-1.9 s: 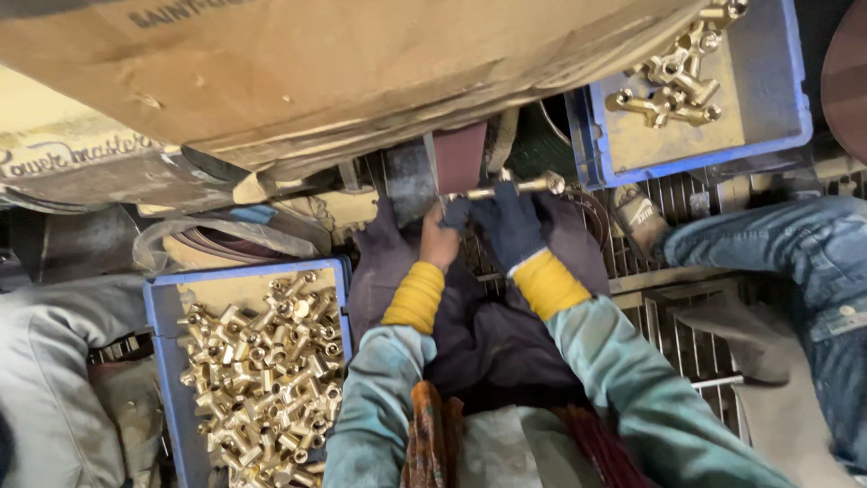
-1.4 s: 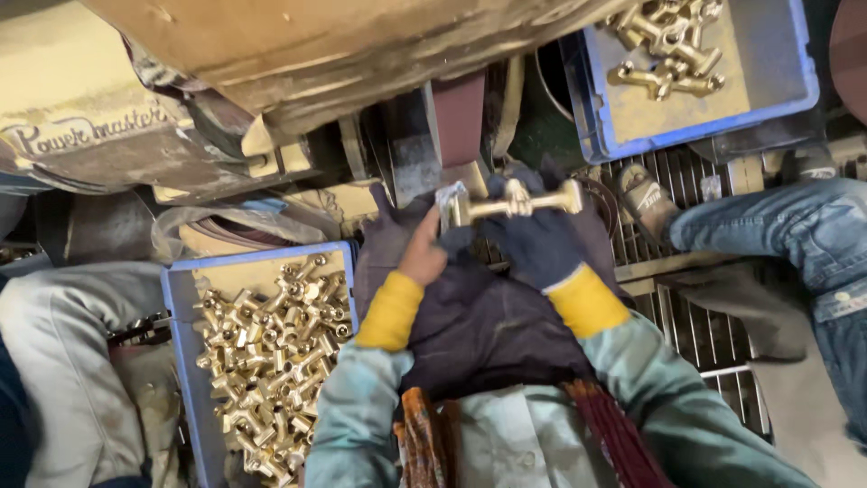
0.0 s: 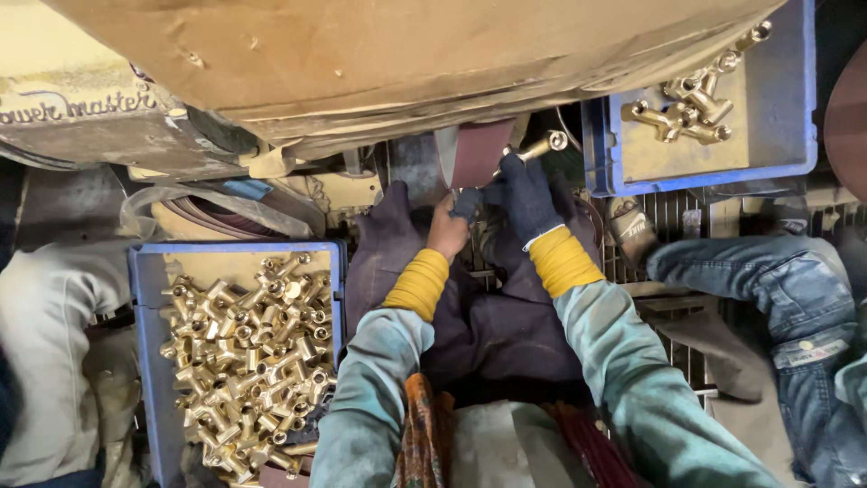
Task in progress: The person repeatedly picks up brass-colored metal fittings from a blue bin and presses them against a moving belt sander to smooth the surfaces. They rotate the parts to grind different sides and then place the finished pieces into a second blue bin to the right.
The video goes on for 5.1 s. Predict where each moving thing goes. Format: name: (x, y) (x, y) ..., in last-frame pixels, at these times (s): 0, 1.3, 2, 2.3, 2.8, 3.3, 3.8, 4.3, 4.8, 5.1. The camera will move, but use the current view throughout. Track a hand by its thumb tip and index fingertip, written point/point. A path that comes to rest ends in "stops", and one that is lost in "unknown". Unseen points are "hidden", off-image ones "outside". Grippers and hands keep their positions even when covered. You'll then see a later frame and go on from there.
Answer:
long brass pipe fitting: (512, 161) (516, 346) (515, 180) (519, 168) (515, 186) (520, 206) (542, 285) (519, 178) (516, 167) (524, 184)
left hand: (471, 199)/(476, 203) (476, 310)/(483, 274) (475, 213)/(477, 194) (479, 211)/(483, 201) (473, 203)/(475, 203) (476, 210)/(475, 213) (476, 309)/(468, 266) (478, 210)/(479, 200) (475, 208)/(480, 199) (477, 201)/(477, 189)
right hand: (510, 162)/(503, 160) (520, 349)/(519, 290) (521, 185)/(516, 166) (512, 170)/(505, 163) (497, 219)/(496, 200) (491, 227)/(500, 213) (540, 284)/(547, 231) (523, 183)/(517, 170) (515, 164)/(508, 161) (524, 181)/(510, 182)

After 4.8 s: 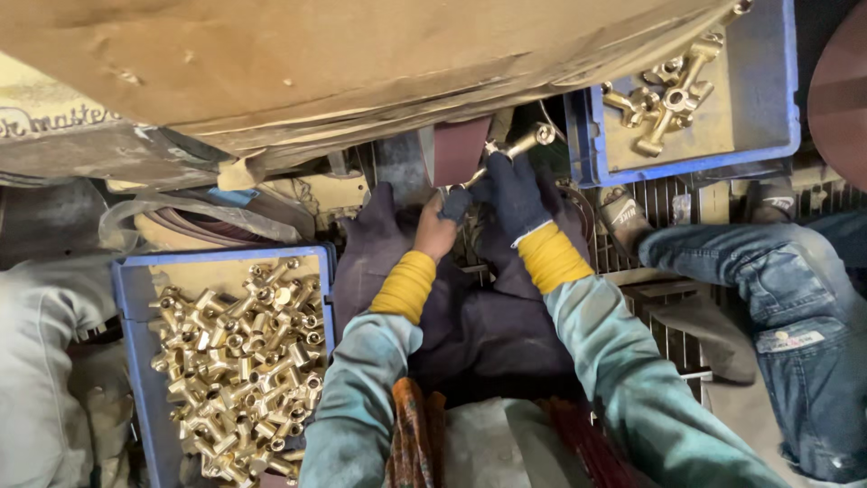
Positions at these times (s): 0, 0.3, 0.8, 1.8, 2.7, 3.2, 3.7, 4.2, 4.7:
long brass pipe fitting: (497, 160) (505, 176) (498, 171) hidden hidden hidden hidden hidden hidden
long brass pipe fitting: (676, 100) (676, 100) (676, 100) (680, 88) (492, 370) (448, 249) (448, 233) (447, 248) (455, 237)
left hand: (458, 204)/(463, 194) (458, 196)/(458, 184) (444, 197)/(447, 197) (372, 270)/(366, 254) (485, 342)/(481, 307) (433, 222)/(436, 211) (438, 202)/(440, 197) (427, 231)/(429, 210) (436, 211)/(443, 196)
right hand: (495, 157)/(488, 155) (504, 174)/(492, 175) (481, 189)/(474, 180) (668, 80)/(715, 57) (492, 402)/(472, 364) (430, 269)/(441, 236) (431, 247)/(436, 216) (431, 261)/(447, 230) (436, 255)/(436, 217)

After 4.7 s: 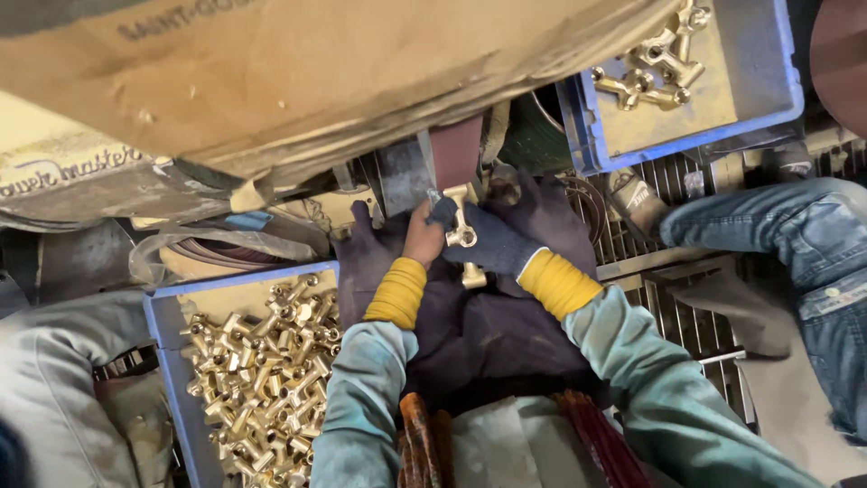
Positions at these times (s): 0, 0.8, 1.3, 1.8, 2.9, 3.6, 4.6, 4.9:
long brass pipe fitting: (465, 236) (464, 235) (460, 213) (457, 248) (463, 244) (465, 234) (465, 231) (483, 288)
left hand: (445, 213)/(449, 198) (445, 204)/(445, 196) (438, 213)/(440, 200) (436, 215)/(437, 213) (442, 215)/(444, 209) (446, 204)/(449, 201) (445, 207)/(449, 192) (415, 261)/(421, 243)
right hand: (448, 254)/(444, 218) (445, 252)/(442, 223) (444, 226)/(435, 216) (442, 270)/(449, 230) (447, 263)/(441, 219) (449, 251)/(442, 215) (453, 249)/(451, 218) (462, 298)/(473, 254)

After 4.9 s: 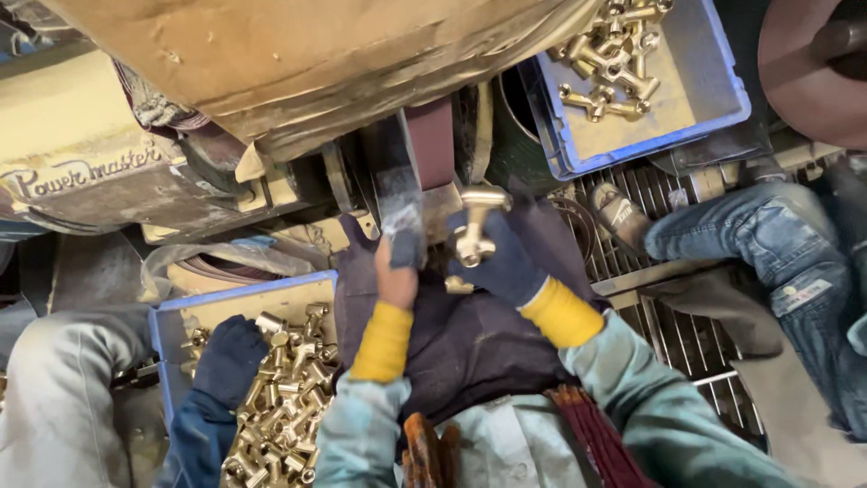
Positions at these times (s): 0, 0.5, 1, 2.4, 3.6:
long brass pipe fitting: (471, 247) (449, 285) (453, 231) (454, 218) (454, 233)
left hand: (412, 239)/(418, 224) (448, 288)/(426, 266) (434, 210)/(433, 198) (436, 218)/(437, 211) (433, 218)/(435, 206)
right hand: (455, 266)/(464, 224) (483, 309)/(491, 255) (438, 253)/(445, 222) (438, 214)/(431, 216) (438, 248)/(444, 220)

